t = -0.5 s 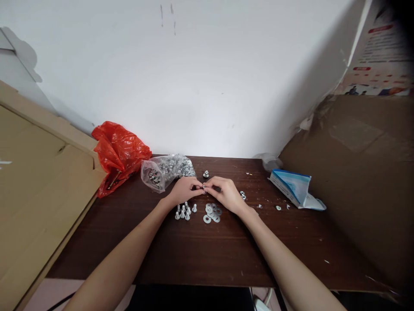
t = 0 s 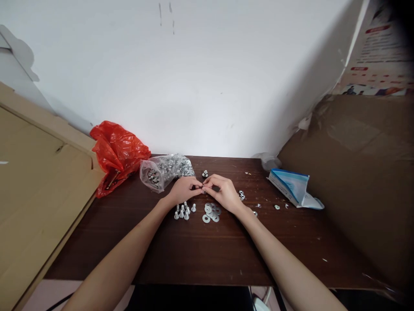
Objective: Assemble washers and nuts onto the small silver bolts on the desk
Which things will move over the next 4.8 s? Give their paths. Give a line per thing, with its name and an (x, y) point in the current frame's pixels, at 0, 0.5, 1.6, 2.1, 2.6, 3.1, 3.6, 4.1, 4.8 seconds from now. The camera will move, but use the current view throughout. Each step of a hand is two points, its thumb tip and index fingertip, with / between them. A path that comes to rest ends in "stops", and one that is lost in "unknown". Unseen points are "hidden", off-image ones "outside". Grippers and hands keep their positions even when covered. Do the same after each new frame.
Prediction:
left hand: (204, 190)/(203, 191) (203, 189)/(198, 194) (202, 185)/(202, 185) stops
right hand: (204, 187)/(207, 192) (203, 187)/(204, 188) (205, 184)/(202, 182) stops

